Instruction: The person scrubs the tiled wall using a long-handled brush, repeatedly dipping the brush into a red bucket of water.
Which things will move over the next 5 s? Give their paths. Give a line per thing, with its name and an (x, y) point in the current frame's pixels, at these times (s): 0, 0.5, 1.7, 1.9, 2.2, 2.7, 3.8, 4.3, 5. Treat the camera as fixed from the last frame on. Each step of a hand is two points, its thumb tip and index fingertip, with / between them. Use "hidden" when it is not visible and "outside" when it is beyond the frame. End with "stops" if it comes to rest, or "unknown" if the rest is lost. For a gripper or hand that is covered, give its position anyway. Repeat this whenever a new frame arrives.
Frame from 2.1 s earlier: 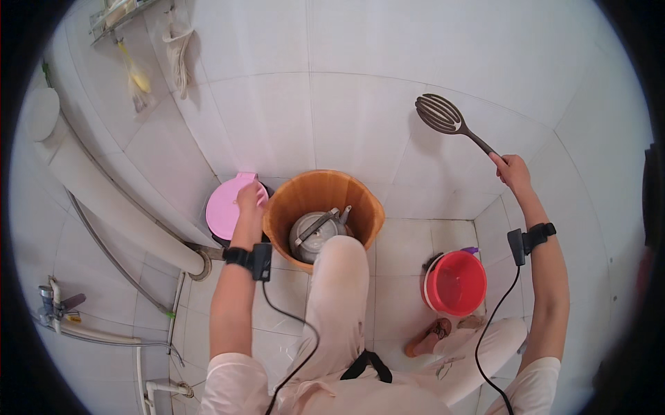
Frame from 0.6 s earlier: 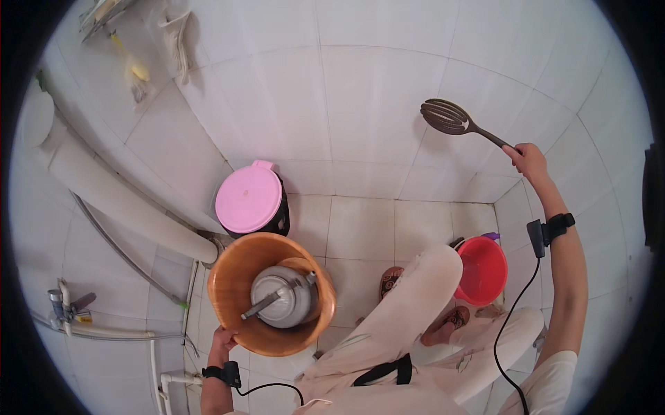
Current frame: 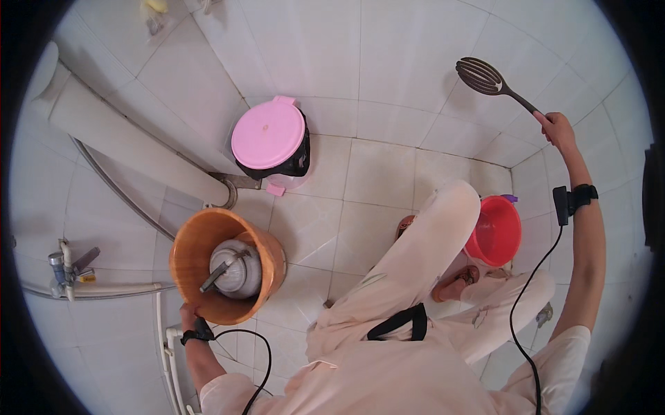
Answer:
dark brown long-handled brush: (501, 87) (501, 82) (508, 84) (506, 91) (488, 109) (458, 99) outside outside outside
wooden bucket with metal kettle: (226, 266) (227, 293) stops
red plastic bucket: (492, 230) (492, 230) (490, 189) (472, 187) (442, 177) (435, 196) stops
left hand: (196, 303)/(197, 304) (171, 124)/(167, 113) (443, 205)/(439, 206) (418, 200)/(413, 199) (382, 192)/(377, 191) (369, 170)/(360, 168) (381, 83)/(369, 76) (362, 72)/(352, 69) (350, 72)/(342, 70)
right hand: (535, 112)/(546, 132) (533, 113)/(539, 132) (531, 130)/(529, 141) (531, 134)/(529, 148) (522, 143)/(525, 155) (498, 125)/(504, 132) outside/(501, 17) outside/(483, 6) (408, 7)/(427, 21)

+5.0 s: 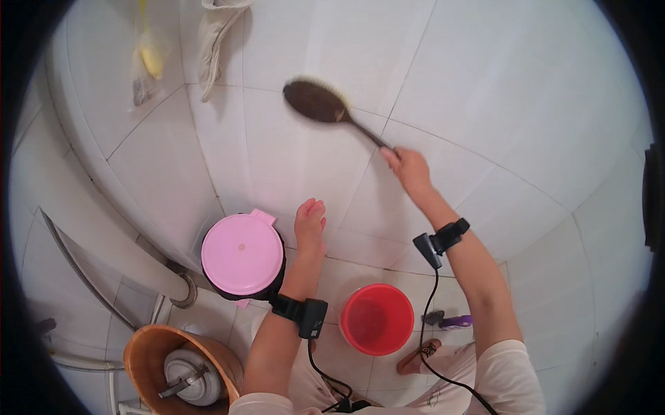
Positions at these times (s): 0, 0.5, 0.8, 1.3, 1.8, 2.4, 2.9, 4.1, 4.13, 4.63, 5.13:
dark brown long-handled brush: (344, 115) (443, 77) (414, 146) (414, 180) (408, 135) (392, 163) (437, 141) (383, 317) (383, 318) (391, 319) (393, 323)
red plastic bucket: (377, 320) (377, 320) (377, 320) (377, 320) (377, 320) (377, 320) (377, 320) (377, 320) (377, 320) (381, 315) (401, 318)
left hand: (320, 205)/(314, 199) (317, 208)/(311, 202) (317, 212)/(311, 206) (341, 212)/(334, 206) (349, 214)/(343, 207) (343, 212)/(337, 205) (340, 209)/(334, 202) (349, 210)/(342, 203) (351, 213)/(344, 206) (353, 311)/(346, 308) (370, 313)/(365, 313)
right hand: (383, 153)/(396, 164) (465, 125)/(464, 145) (456, 173)/(466, 181) (448, 198)/(456, 206) (441, 173)/(447, 185) (426, 192)/(437, 201) (456, 179)/(458, 193) (409, 315)/(417, 312) (405, 316)/(412, 313) (413, 323)/(415, 322) (420, 329)/(425, 326)

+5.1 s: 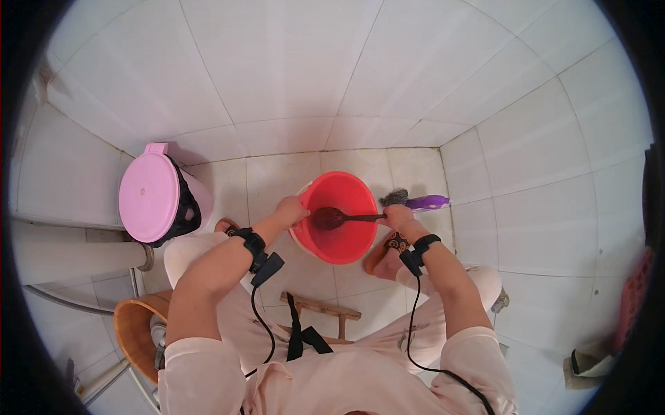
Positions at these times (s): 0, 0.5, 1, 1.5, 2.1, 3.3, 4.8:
dark brown long-handled brush: (345, 218) (344, 216) (356, 18) (317, 94) (260, 35) outside (193, 24)
red plastic bucket: (337, 218) (316, 217) (311, 220) stops
left hand: (308, 213)/(304, 214) (280, 212)/(276, 215) (252, 147)/(244, 137) (224, 133)/(215, 124) (211, 138)/(203, 136) (230, 139)/(221, 138) (251, 155)/(244, 147)
right hand: (378, 221)/(385, 217) (386, 218)/(389, 215) (433, 74)/(450, 83) (375, 96)/(391, 96) (328, 58)/(346, 67) outside/(295, 11) (271, 9)/(303, 18)

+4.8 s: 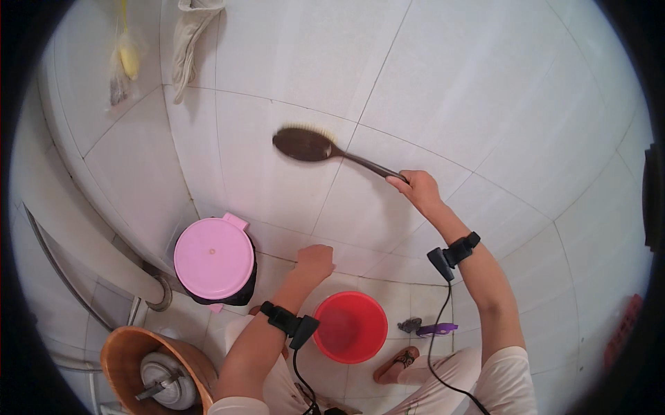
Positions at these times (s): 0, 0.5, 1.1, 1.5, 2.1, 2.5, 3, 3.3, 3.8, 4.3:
dark brown long-handled brush: (334, 150) (319, 72) (293, 64) (360, 23) (337, 229) (391, 150) (382, 228) (408, 199) (460, 205) (403, 268)
left hand: (333, 267)/(327, 258) (328, 252)/(320, 244) (323, 255)/(316, 247) (315, 253)/(308, 246) (302, 262)/(294, 255) (318, 277)/(311, 269) (321, 275)/(313, 268) (328, 279)/(322, 271) (336, 280)/(329, 273) (344, 281)/(338, 274)
right hand: (396, 174)/(408, 185) (376, 123)/(387, 143) (344, 118)/(360, 138) (401, 91)/(408, 114) (379, 237)/(391, 235) (420, 201)/(426, 209) (426, 247)/(436, 247) (437, 236)/(440, 240) (492, 236)/(496, 239) (434, 278)/(442, 280)

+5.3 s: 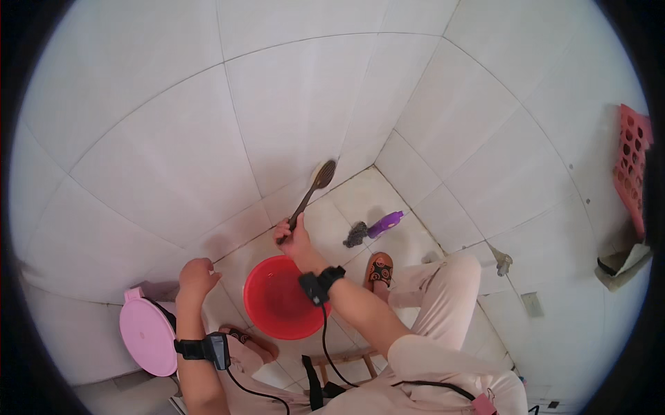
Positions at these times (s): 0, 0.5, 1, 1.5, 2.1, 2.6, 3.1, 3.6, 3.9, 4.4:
dark brown long-handled brush: (314, 187) (305, 107) (333, 114) (333, 133) (268, 92) (236, 124) (322, 25) outside (311, 27) outside
left hand: (219, 276)/(210, 271) (214, 279)/(205, 274) (217, 279)/(209, 273) (220, 281)/(212, 275) (211, 283)/(202, 277) (201, 282)/(192, 276) (201, 282)/(194, 276) (204, 286)/(197, 282) (207, 281)/(200, 277) (218, 276)/(210, 271)
right hand: (302, 212)/(287, 221) (281, 163)/(261, 184) (310, 159)/(287, 174) (314, 171)/(294, 186) (256, 161)/(240, 187) (239, 195)/(225, 222) (300, 93)/(275, 124) (315, 49)/(303, 89) (312, 94)/(299, 131) outside/(332, 2)

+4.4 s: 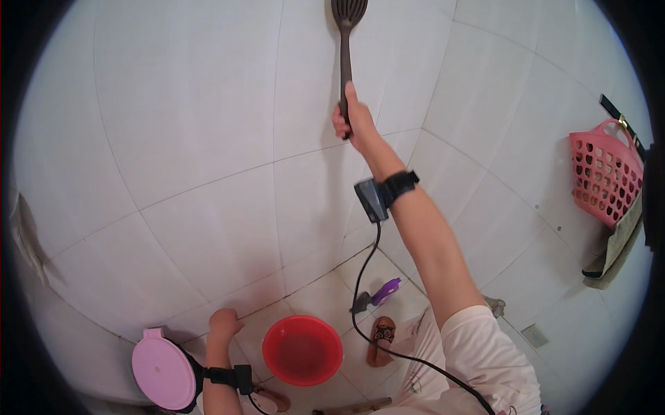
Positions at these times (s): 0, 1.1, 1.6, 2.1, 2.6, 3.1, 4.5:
dark brown long-handled brush: (345, 33) (334, 157) (353, 140) (401, 28) (347, 15) (304, 163) (305, 189)
right hand: (354, 88)/(342, 122) (344, 201)/(338, 228) (359, 187)/(351, 213) (402, 67)/(390, 92) (370, 67)/(367, 101) (330, 204)/(334, 228) (324, 229)/(325, 253)

